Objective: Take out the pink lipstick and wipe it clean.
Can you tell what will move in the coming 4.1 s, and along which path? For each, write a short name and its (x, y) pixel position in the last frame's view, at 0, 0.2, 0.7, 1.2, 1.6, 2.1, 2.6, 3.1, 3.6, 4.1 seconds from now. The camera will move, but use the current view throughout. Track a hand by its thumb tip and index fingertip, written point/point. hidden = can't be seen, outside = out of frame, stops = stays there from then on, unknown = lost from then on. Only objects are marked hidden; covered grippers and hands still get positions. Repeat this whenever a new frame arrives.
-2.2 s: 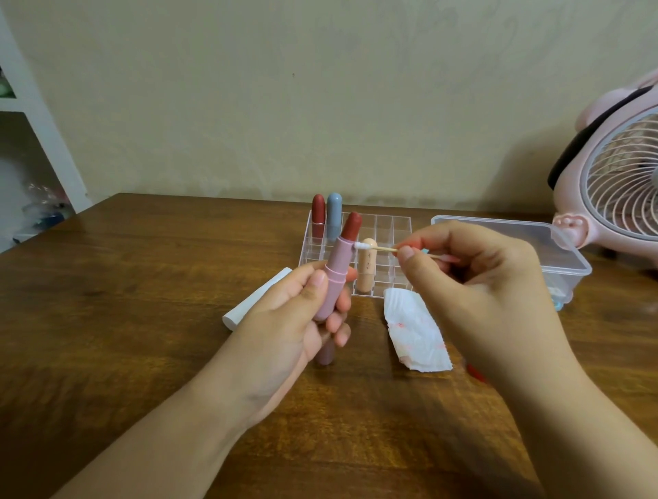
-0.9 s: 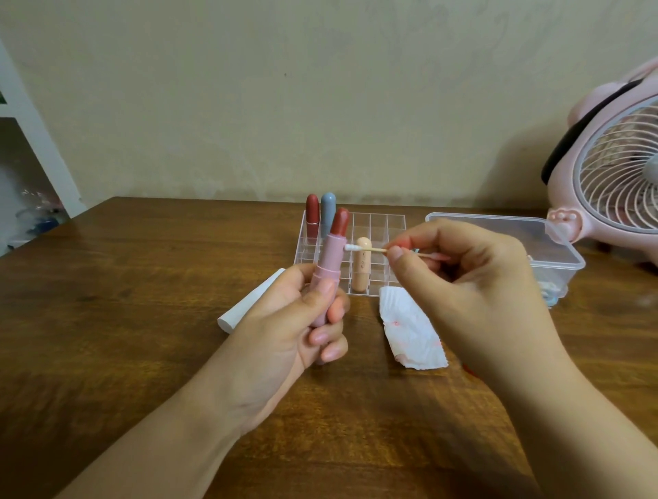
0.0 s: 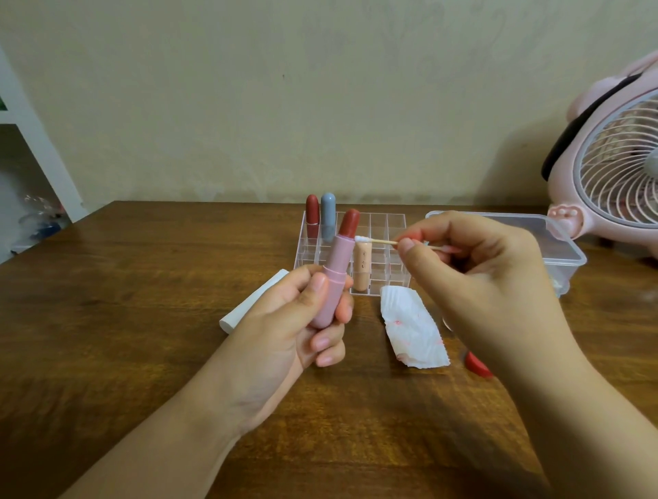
cotton swab: (401, 244) (393, 247) (381, 252) (378, 263) (384, 255) (394, 242) (385, 258) (389, 249) (396, 242) (386, 259)
left hand: (337, 269)/(358, 285) (333, 260)/(369, 286) (331, 274)/(371, 286) (333, 276)/(370, 289) (334, 277)/(372, 287) (337, 277)/(375, 289) (340, 282)/(374, 289) (349, 282)/(368, 283) (346, 288)/(371, 288) (346, 286)/(374, 282)
right hand: (396, 244)/(393, 258) (382, 248)/(383, 258) (371, 253)/(374, 263) (370, 262)/(369, 273) (374, 256)/(379, 272) (388, 246)/(385, 260) (382, 259)/(381, 276) (385, 251)/(381, 266) (391, 244)/(387, 259) (383, 261)/(379, 276)

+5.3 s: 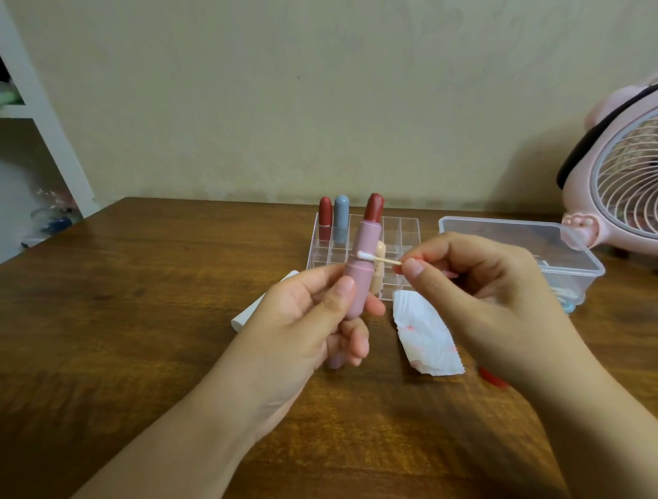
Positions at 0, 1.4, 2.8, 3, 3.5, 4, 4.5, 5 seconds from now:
cotton swab: (404, 264) (408, 258) (418, 246) (400, 266) (398, 267) (419, 243) (409, 250) (414, 249)
left hand: (359, 283)/(380, 274) (377, 287)/(385, 297) (368, 284)/(385, 302) (374, 282)/(383, 296) (374, 283)/(374, 285) (365, 287)/(387, 303) (370, 298)/(377, 285) (365, 284)/(383, 304)
right hand: (399, 265)/(398, 283) (412, 254)/(393, 279) (417, 250)/(411, 263) (402, 266)/(398, 278) (401, 270)/(400, 286) (416, 251)/(413, 260) (410, 258)/(406, 270) (416, 257)/(411, 268)

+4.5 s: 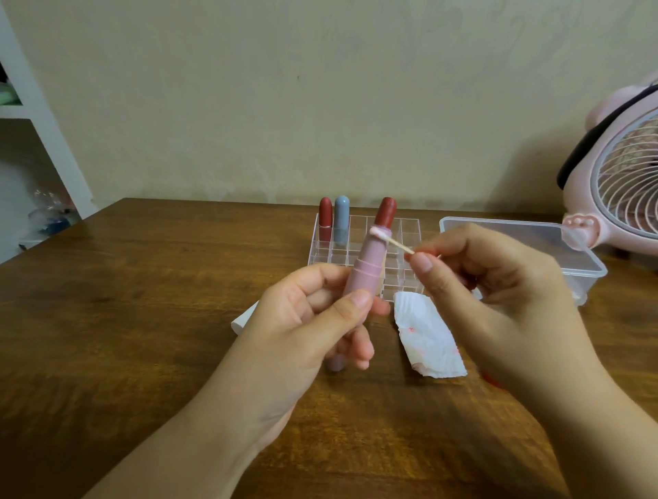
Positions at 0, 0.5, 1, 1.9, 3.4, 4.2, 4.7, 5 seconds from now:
pink lipstick: (370, 261) (367, 259) (368, 262) (368, 263) (355, 263) (366, 263) (366, 258) (365, 257)
cotton swab: (412, 252) (417, 251) (410, 260) (401, 268) (411, 253) (415, 250) (398, 272) (405, 262)
left hand: (373, 300)/(379, 287) (367, 286)/(385, 307) (372, 292)/(388, 300) (367, 287)/(388, 285) (377, 303)/(354, 283) (386, 306)/(370, 289) (379, 293)/(386, 290) (365, 287)/(395, 296)
right hand: (414, 260)/(409, 272) (419, 259)/(414, 270) (411, 267)/(409, 281) (406, 274)/(401, 286) (411, 262)/(407, 276) (414, 258)/(408, 266) (400, 272)/(397, 287) (400, 266)/(401, 279)

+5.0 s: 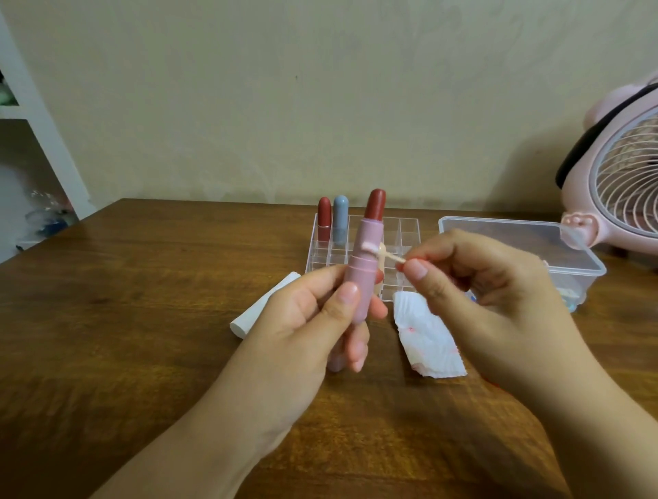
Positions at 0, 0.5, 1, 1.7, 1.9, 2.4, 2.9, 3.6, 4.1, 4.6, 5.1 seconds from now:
pink lipstick: (365, 257) (360, 258) (358, 262) (352, 259) (350, 261) (362, 258) (354, 258) (361, 260) (367, 265) (362, 266) (360, 265)
cotton swab: (405, 261) (392, 272) (390, 271) (403, 255) (390, 272) (395, 268) (405, 268) (410, 269) (400, 273) (410, 272) (408, 272)
left hand: (364, 287)/(395, 296) (377, 287)/(371, 265) (366, 296)/(367, 272) (375, 287)/(354, 273) (367, 291)/(355, 275) (368, 289)/(374, 276) (365, 283)/(400, 274) (351, 276)/(393, 276) (361, 284)/(403, 292) (376, 299)/(396, 269) (366, 286)/(394, 276)
right hand: (400, 265)/(401, 278) (391, 278)/(387, 298) (391, 273)/(397, 287) (401, 261)/(409, 278) (387, 272)/(392, 284) (391, 267)/(395, 286) (404, 260)/(406, 285) (399, 263)/(413, 288) (399, 274)/(396, 290) (409, 270)/(407, 289) (395, 269)/(408, 290)

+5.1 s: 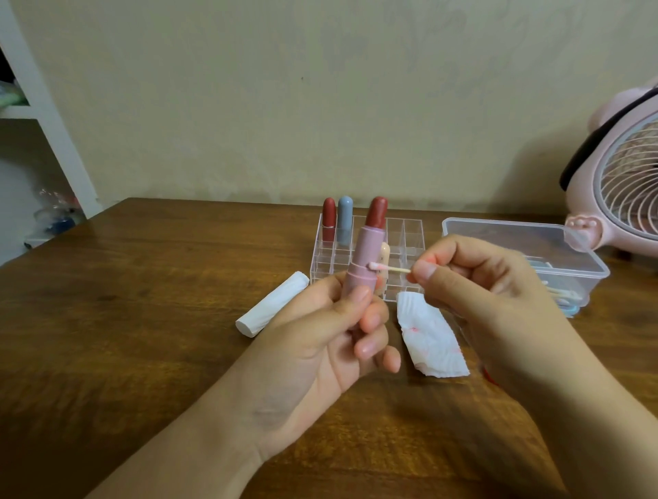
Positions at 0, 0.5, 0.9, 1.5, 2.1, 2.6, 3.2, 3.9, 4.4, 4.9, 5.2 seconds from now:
pink lipstick: (365, 264) (373, 267) (372, 265) (369, 264) (368, 263) (363, 260) (359, 255) (355, 264) (354, 251) (359, 256) (365, 256)
cotton swab: (412, 272) (413, 271) (422, 269) (406, 274) (400, 276) (410, 270) (400, 270) (383, 285) (408, 267) stops
left hand: (372, 285)/(398, 276) (364, 278)/(408, 283) (375, 285)/(400, 282) (380, 288)/(405, 273) (354, 278)/(395, 299) (364, 279)/(401, 283) (376, 293)/(373, 269) (398, 300)/(360, 281) (370, 278)/(400, 272) (372, 281)/(394, 284) (365, 282)/(401, 289)
right hand: (399, 269)/(412, 290) (402, 265)/(412, 287) (404, 267)/(423, 285) (407, 272)/(401, 288) (403, 273)/(396, 293) (413, 261)/(414, 291) (402, 265)/(402, 292) (379, 282)/(388, 311) (401, 258)/(406, 289) (401, 259)/(398, 287) (407, 254)/(401, 284)

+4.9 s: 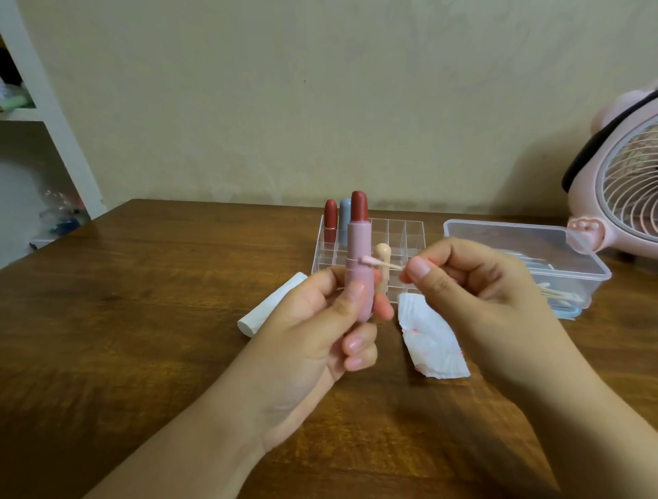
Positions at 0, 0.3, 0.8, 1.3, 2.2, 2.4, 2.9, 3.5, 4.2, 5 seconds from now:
pink lipstick: (360, 257) (365, 257) (367, 271) (363, 258) (363, 261) (365, 262) (362, 261) (364, 259) (316, 275) (331, 299)
cotton swab: (405, 270) (408, 267) (398, 273) (396, 277) (393, 276) (404, 270) (405, 270) (409, 266) (404, 265) (399, 274)
left hand: (372, 282)/(394, 285) (365, 283)/(400, 290) (374, 292)/(394, 265) (358, 279)/(398, 283) (374, 285)/(401, 261) (371, 288)/(403, 275) (361, 275)/(400, 264) (354, 271)/(404, 284) (330, 295)/(329, 282) (335, 318)/(334, 287)
right hand: (401, 260)/(398, 288) (407, 255)/(401, 285) (402, 270)/(394, 294) (394, 273)/(390, 293) (391, 265)/(390, 294) (401, 263)/(395, 288) (400, 259)/(399, 284) (409, 260)/(401, 287) (405, 259)/(394, 283) (400, 266)/(392, 288)

